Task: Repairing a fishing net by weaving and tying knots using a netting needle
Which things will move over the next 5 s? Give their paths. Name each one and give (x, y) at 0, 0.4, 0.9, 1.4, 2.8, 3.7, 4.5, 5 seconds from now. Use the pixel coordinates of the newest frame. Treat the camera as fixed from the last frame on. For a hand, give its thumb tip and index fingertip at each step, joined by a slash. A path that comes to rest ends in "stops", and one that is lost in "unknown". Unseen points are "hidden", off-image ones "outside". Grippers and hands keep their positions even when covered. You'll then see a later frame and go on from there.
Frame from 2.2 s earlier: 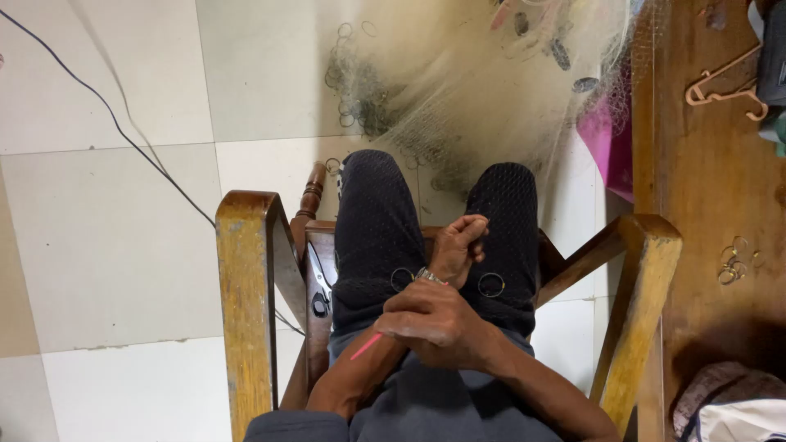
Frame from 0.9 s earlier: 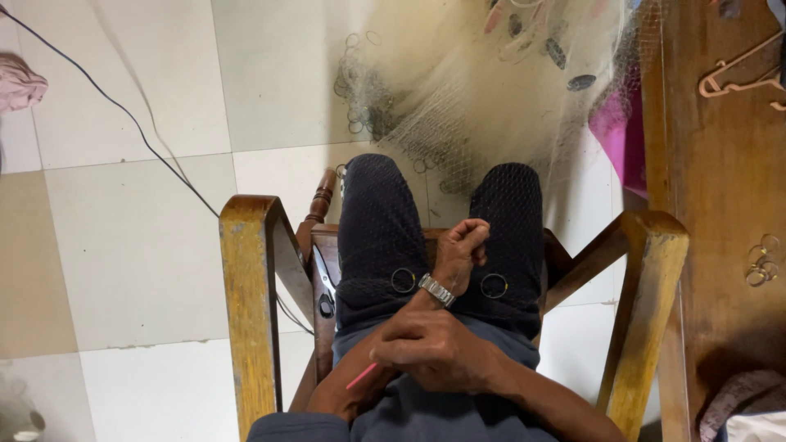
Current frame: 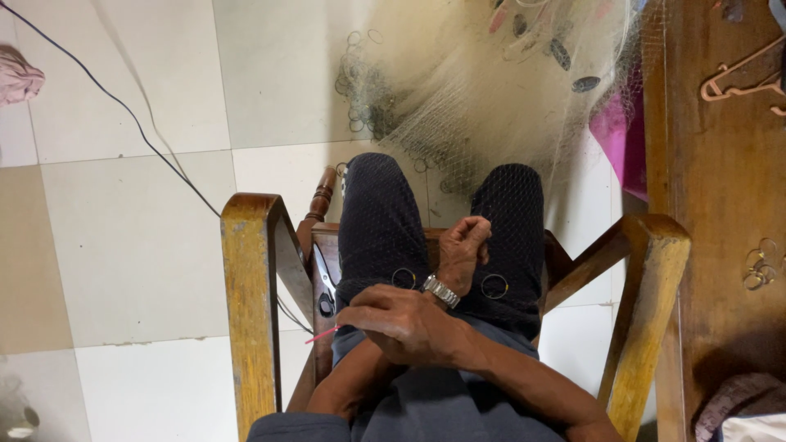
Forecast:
pink netting needle: (344, 325) (352, 305) (512, 193) (514, 227) (496, 220) (419, 206) (482, 346) (626, 338)
translucent fishing net: (476, 104) (478, 104) (473, 102) (472, 104) (474, 103) (480, 101) (484, 100) (492, 102)
left hand: (487, 224)/(488, 226) (488, 226)/(490, 229) (483, 224)/(484, 225) (484, 225)/(485, 227) (486, 227)/(486, 227) (475, 224)/(476, 230) (493, 232)/(495, 237) (497, 240)/(498, 242)
right hand: (363, 315)/(337, 318) (347, 324)/(328, 319) (518, 197)/(514, 192) (523, 229)/(515, 225) (509, 220)/(500, 216) (427, 211)/(428, 211) (489, 350)/(475, 334) (618, 340)/(620, 323)

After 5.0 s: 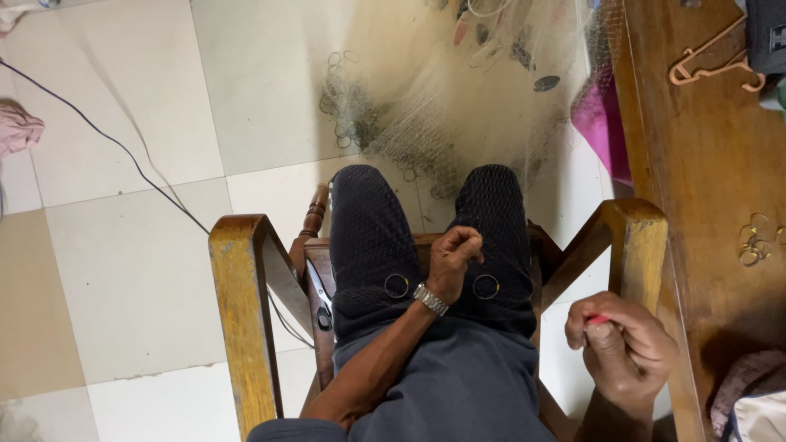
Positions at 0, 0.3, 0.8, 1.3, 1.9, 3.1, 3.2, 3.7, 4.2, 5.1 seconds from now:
pink netting needle: (597, 320) (606, 343) (397, 357) (489, 181) (494, 222) (390, 246) (379, 301) (401, 377) (554, 268) (464, 219)
left hand: (479, 239)/(480, 242) (479, 240)/(483, 240) (478, 233)/(476, 237) (460, 219)/(468, 228) (458, 212)/(469, 225) (436, 230)/(441, 229) (461, 213)/(470, 227) (460, 233)/(474, 230) (479, 288)/(485, 278) (416, 235)/(421, 230)
right hand: (590, 324)/(590, 307) (600, 347)/(602, 329) (422, 362)/(400, 354) (502, 180)/(490, 176) (505, 226)/(497, 219) (414, 234)/(407, 232) (400, 281)/(390, 283) (413, 373)/(398, 366) (548, 278)/(545, 267) (471, 221)/(469, 221)

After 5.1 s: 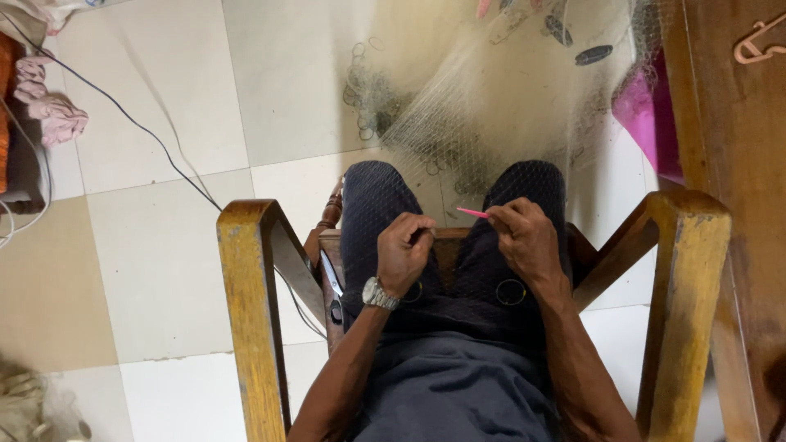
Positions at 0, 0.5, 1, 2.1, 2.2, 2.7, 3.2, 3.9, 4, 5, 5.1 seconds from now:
pink netting needle: (484, 215) (478, 214) (444, 222) (383, 360) (376, 349) (347, 340) (353, 337) (349, 328) (348, 326) (343, 333) (343, 333)
left hand: (430, 229)/(435, 224) (445, 226)/(451, 203) (443, 235)/(440, 227) (475, 230)/(472, 229) (478, 233)/(473, 229) (464, 220)/(467, 223) (464, 212)/(467, 214) stops
right hand: (492, 217)/(489, 217) (482, 216)/(480, 214) (451, 225)/(452, 223) (398, 349)/(383, 349) (396, 339)/(377, 340) (369, 330)/(347, 336) (364, 327)/(351, 332) (347, 329)/(338, 334) (340, 330)/(335, 334) (338, 338)/(333, 339) (338, 339)/(332, 340)

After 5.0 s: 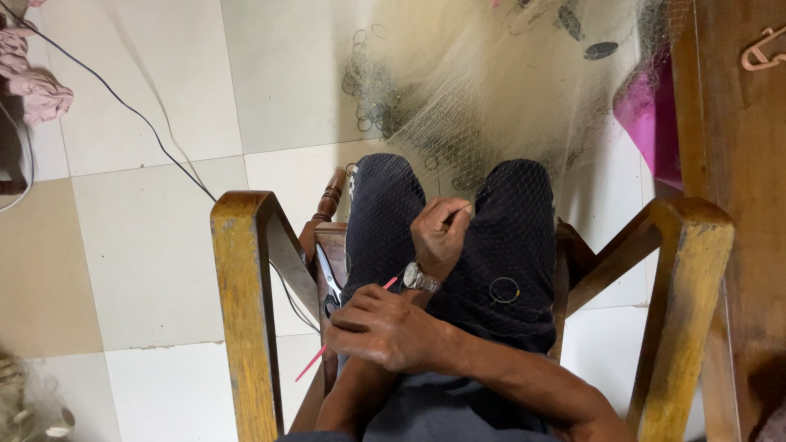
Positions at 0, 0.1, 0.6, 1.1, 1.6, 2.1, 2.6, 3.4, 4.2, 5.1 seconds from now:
pink netting needle: (343, 331) (342, 331) (341, 330) (339, 327) (520, 193) (503, 221) (498, 215) (463, 194) (464, 192) (523, 192)
left hand: (467, 205)/(469, 207) (467, 205)/(468, 207) (467, 207)/(468, 210) (466, 208)/(469, 213) (477, 214)/(475, 210) (478, 216)/(476, 212) (480, 215)/(477, 212) (476, 207)/(475, 215) (475, 208)/(476, 212) (481, 211)/(481, 213)
right hand: (338, 337)/(331, 337) (337, 338)/(331, 339) (335, 336)/(330, 335) (326, 336)/(327, 340) (530, 196)/(525, 193) (509, 224)/(506, 219) (502, 218)/(499, 213) (468, 198)/(468, 190) (468, 195)/(459, 182) (519, 198)/(500, 198)

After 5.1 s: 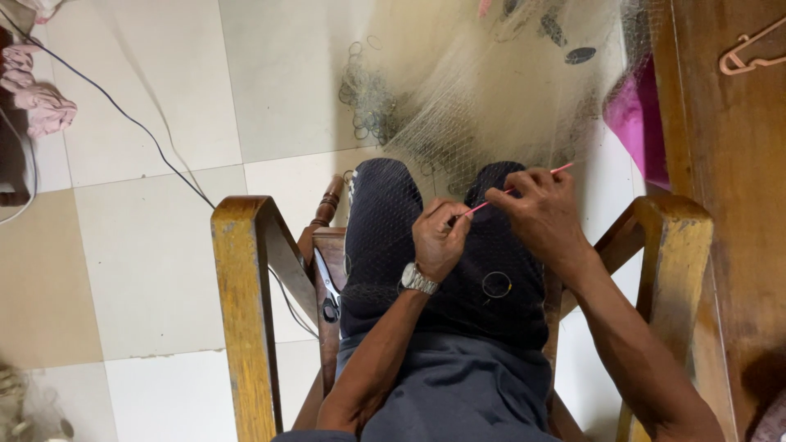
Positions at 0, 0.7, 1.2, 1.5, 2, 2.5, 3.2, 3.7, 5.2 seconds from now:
pink netting needle: (511, 192) (416, 355) (366, 376) (360, 372) (426, 367) (434, 351) (603, 308) (538, 319) (446, 272)
left hand: (470, 210)/(470, 213) (465, 206)/(467, 208) (454, 234)/(451, 229) (443, 230)/(450, 232) (472, 212)/(477, 193) (438, 185)/(441, 181) (430, 187)/(436, 178) (444, 194)/(467, 192) (444, 202)/(451, 202)
right hand: (507, 198)/(489, 198) (420, 337)/(413, 337) (367, 379)/(354, 366) (365, 375)/(350, 362) (427, 370)/(407, 361) (435, 352)/(419, 343) (586, 317)/(570, 293) (530, 324)/(510, 305) (450, 278)/(437, 266)

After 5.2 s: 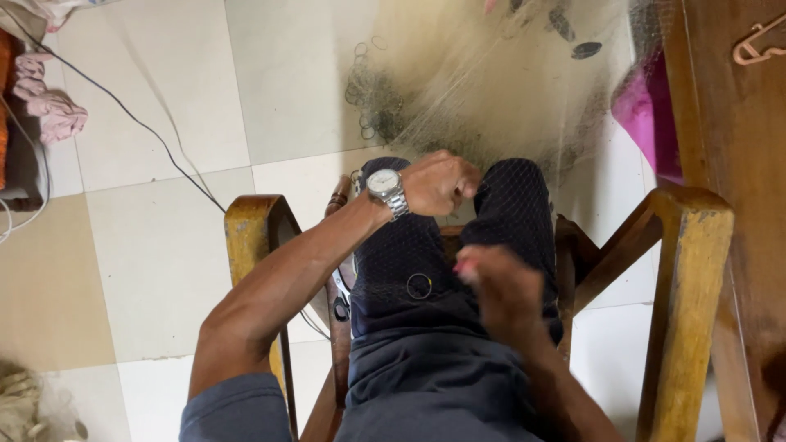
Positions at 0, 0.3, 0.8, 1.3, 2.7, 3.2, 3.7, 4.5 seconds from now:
pink netting needle: (464, 266) (495, 205) (491, 201) (488, 198) (472, 205) (461, 208) (425, 263) (533, 326)
left hand: (458, 198)/(465, 197) (459, 198)/(469, 193) (456, 197)/(467, 191) (458, 197)/(467, 190) (457, 190)/(470, 196) (454, 194)/(464, 196) (460, 195)/(477, 202) (445, 187)/(446, 175)
right hand: (468, 273)/(454, 260) (506, 210)/(498, 199) (495, 203)/(491, 196) (492, 199)/(489, 194) (485, 203)/(478, 191) (464, 210)/(466, 195) (431, 258)/(434, 258) (521, 327)/(532, 319)

